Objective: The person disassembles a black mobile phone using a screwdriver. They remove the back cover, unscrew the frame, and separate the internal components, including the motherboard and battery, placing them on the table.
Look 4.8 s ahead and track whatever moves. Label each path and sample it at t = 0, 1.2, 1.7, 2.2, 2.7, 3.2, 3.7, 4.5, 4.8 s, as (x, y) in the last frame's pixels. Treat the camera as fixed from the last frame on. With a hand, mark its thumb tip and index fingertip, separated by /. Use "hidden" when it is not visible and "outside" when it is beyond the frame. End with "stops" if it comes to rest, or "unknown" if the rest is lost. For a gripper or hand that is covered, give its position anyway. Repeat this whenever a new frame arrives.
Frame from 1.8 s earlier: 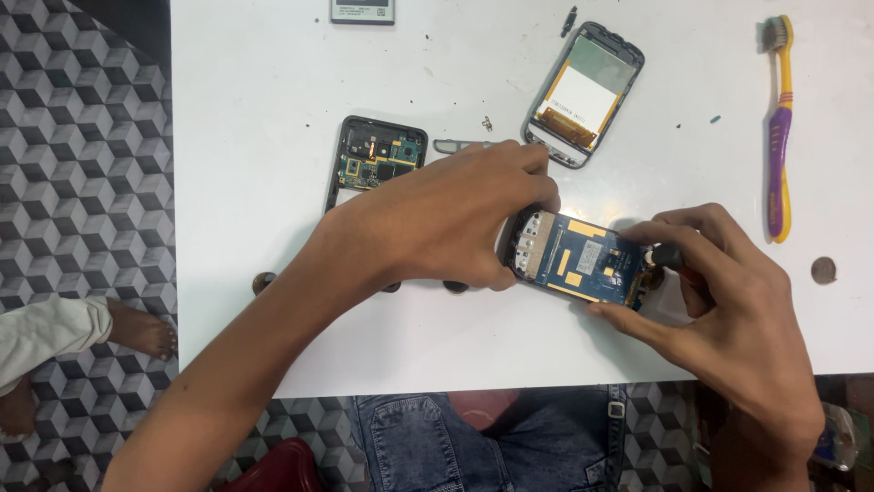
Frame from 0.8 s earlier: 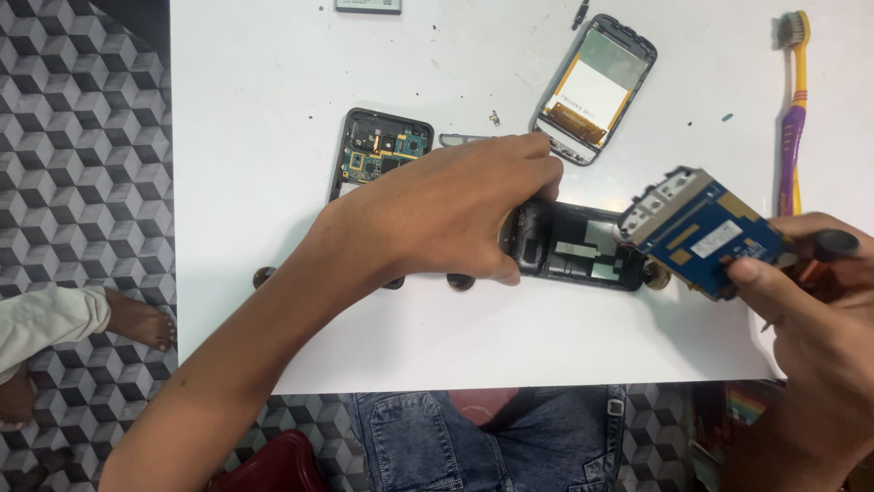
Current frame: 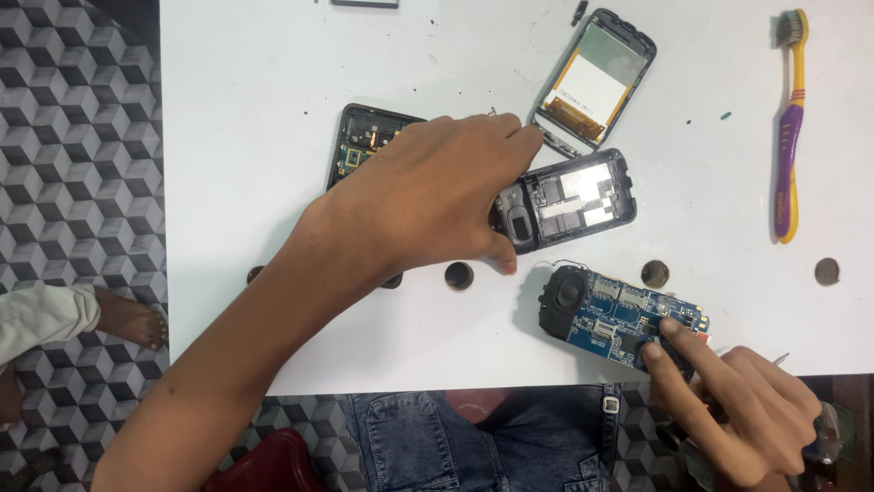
blue phone motherboard: (625, 320) (574, 301) (560, 296) stops
orange and black screwdriver: (731, 392) (717, 314) (742, 317) (671, 292) (600, 285) (606, 287) (577, 322) (569, 318) (577, 313)
left hand: (509, 273)/(516, 152) (548, 367)/(519, 255) (544, 397)/(524, 356) (487, 346)/(504, 325) (474, 348)/(510, 316) (475, 344)/(511, 317) stops
right hand: (667, 375)/(660, 355) (659, 298)/(674, 248) (738, 276)/(703, 276) (643, 299)/(748, 235) (577, 293)/(669, 261) (580, 293)/(674, 263) (539, 332)/(617, 303) (544, 335)/(607, 302) (545, 324)/(621, 281)

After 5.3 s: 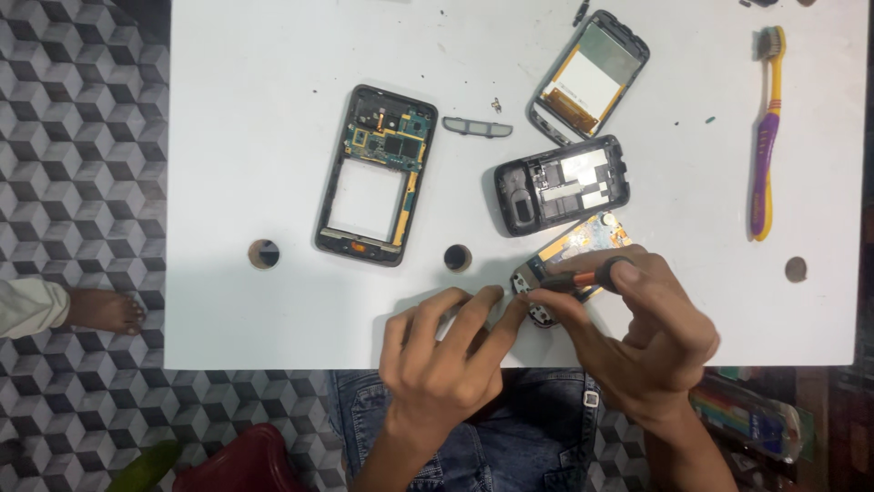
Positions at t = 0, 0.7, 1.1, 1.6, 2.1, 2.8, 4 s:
blue phone motherboard: (572, 268) (572, 268) (572, 268) (572, 268) (572, 268) (572, 268) (596, 271)
orange and black screwdriver: (576, 280) (565, 288) (572, 287) (590, 280) (587, 275) (670, 257) (746, 264)
left hand: (483, 313)/(518, 297) (484, 317)/(514, 299) (424, 262)/(302, 196) (548, 360)/(495, 265) (547, 331)/(505, 246) (519, 321)/(523, 284) (517, 294)/(514, 290)
right hand: (542, 298)/(622, 260) (542, 327)/(601, 281) (541, 316)/(615, 272) (560, 310)/(639, 263) (562, 295)/(643, 245) (634, 265)/(751, 233) (723, 272)/(828, 233)

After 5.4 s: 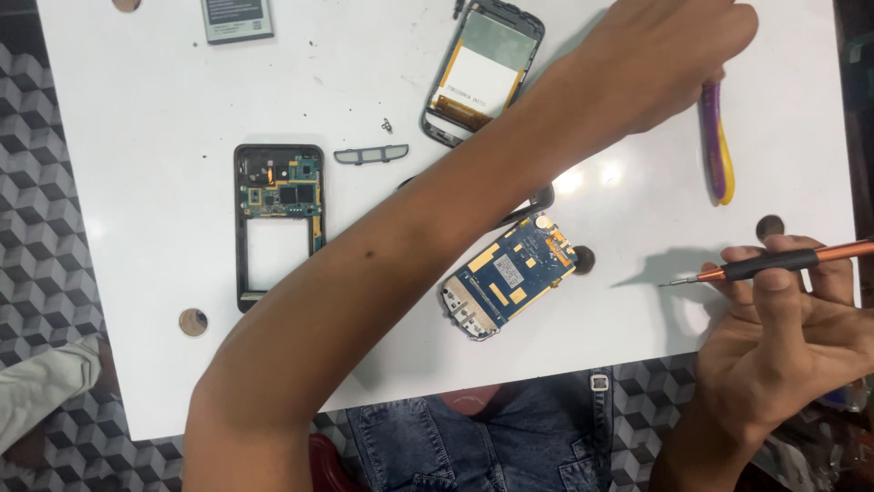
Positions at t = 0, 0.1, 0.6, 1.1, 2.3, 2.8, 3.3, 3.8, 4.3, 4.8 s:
orange and black screwdriver: (778, 262) (778, 263) (764, 262) (763, 256) (547, 307) (541, 313) (484, 352) (494, 339) (486, 343) (489, 332)
purple and yellow toothbrush: (712, 98) (713, 98) (732, 96) stops
left hand: (709, 71)/(700, 58) (703, 63)/(697, 56) (696, 52)/(748, 25) (624, 62)/(684, 35) (478, 348)/(449, 297) (480, 347)/(448, 299) (482, 347)/(448, 299) (480, 353)/(444, 292) (447, 369)/(448, 317) (449, 364)/(452, 319)
right hand: (772, 257)/(767, 255) (769, 257)/(768, 253) (750, 257)/(752, 256) (750, 258)/(753, 257) (520, 319)/(604, 271) (513, 327)/(578, 289) (482, 376)/(482, 344) (494, 358)/(493, 312) (508, 346)/(512, 321) (494, 354)/(512, 314)

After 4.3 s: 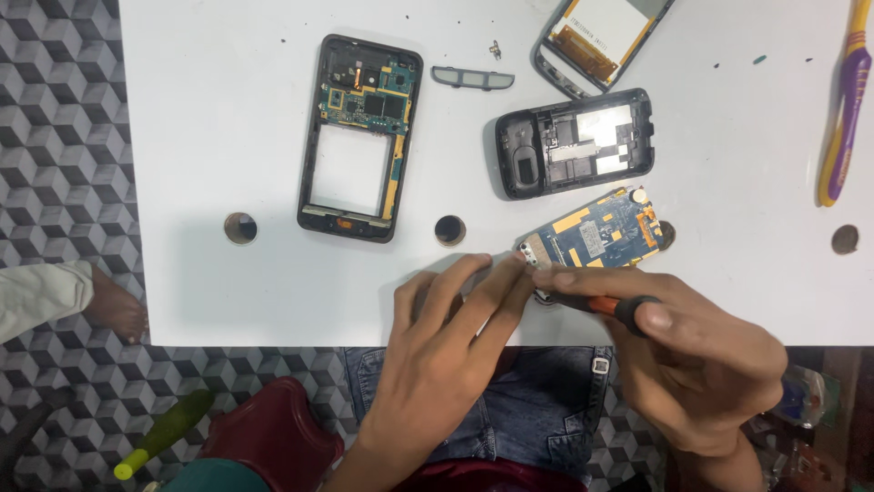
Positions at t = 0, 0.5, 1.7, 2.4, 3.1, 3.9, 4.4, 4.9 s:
orange and black screwdriver: (595, 303) (594, 292) (615, 279) (613, 291) (605, 292) (611, 287) (669, 278) (640, 234)
left hand: (508, 326)/(524, 272) (510, 322)/(527, 274) (507, 320)/(526, 274) (510, 319)/(526, 275) (507, 318)/(521, 272) (505, 315)/(522, 270) (534, 316)/(538, 274) (534, 333)/(520, 327)
right hand: (607, 310)/(653, 281) (583, 318)/(645, 275) (591, 295)/(685, 265) (607, 306)/(665, 282) (563, 309)/(651, 278) (573, 301)/(660, 268) (622, 278)/(746, 255) (609, 250)/(715, 169)

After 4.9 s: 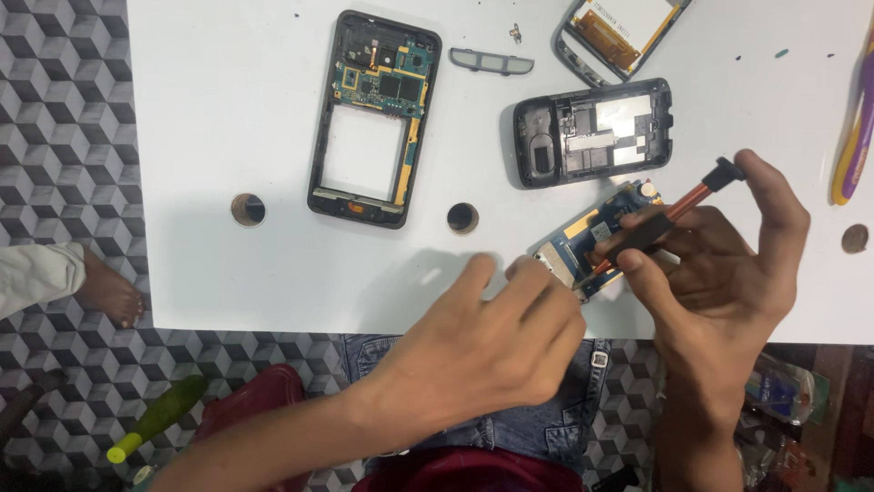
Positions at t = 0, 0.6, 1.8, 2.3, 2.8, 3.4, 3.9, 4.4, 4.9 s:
blue phone motherboard: (601, 239) (599, 236) (604, 241) (604, 241) (604, 241) (606, 247) (609, 262) (623, 239) (595, 265)
orange and black screwdriver: (658, 224) (653, 219) (802, 289) (799, 281) (801, 275) (787, 278) (753, 252) (726, 232) (675, 252)
black speaker module: hidden hidden hidden hidden hidden hidden hidden (593, 204) (569, 225)
left hand: (545, 321)/(531, 315) (535, 291)/(519, 272) unknown
right hand: (625, 240)/(741, 159) (624, 241)/(727, 154) (795, 280)/outside (767, 279)/outside (773, 272)/outside (716, 274)/(741, 191) (622, 314)/(607, 229) (649, 233)/(631, 213) (618, 261)/(603, 247)

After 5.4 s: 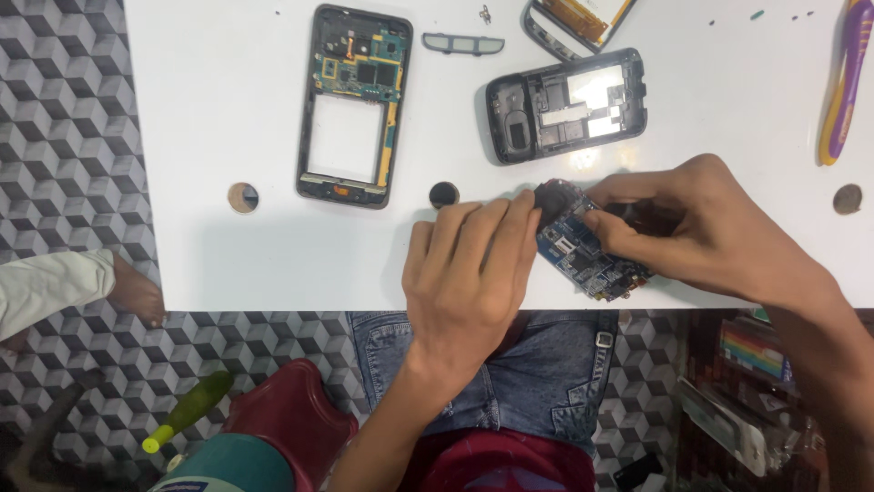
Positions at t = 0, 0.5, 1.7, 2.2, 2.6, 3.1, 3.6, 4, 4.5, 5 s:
blue phone motherboard: (590, 241) (576, 235) (565, 247) (554, 260) (555, 250) (557, 235) (561, 240) (560, 237) (565, 237) (555, 239)
orange and black screwdriver: (655, 215) hidden (634, 281) (634, 315) (642, 279) (650, 273) (613, 215) (710, 252) (807, 324) (738, 265)
black speaker module: (553, 200) (539, 201) (535, 254) (549, 281) (528, 260) (515, 233) (520, 212) (508, 217) (494, 228) (504, 238)
left hand: (537, 214)/(523, 188) (550, 219)/(527, 155) (531, 279)/(545, 260) (541, 289)/(545, 278) (507, 263)/(513, 246) (511, 254)/(499, 203) (499, 230)/(503, 195) (493, 245)/(496, 207) (554, 288)/(554, 233) (560, 283)/(544, 217)
right hand: (598, 232)/(585, 210) (582, 223)/(576, 204) (586, 266)/(593, 231) (585, 283)/(593, 250) (593, 268)/(590, 235) (597, 253)/(588, 221) (580, 227)/(562, 203) (640, 270)/(642, 202) (818, 293)/(799, 274) (705, 272)/(681, 258)

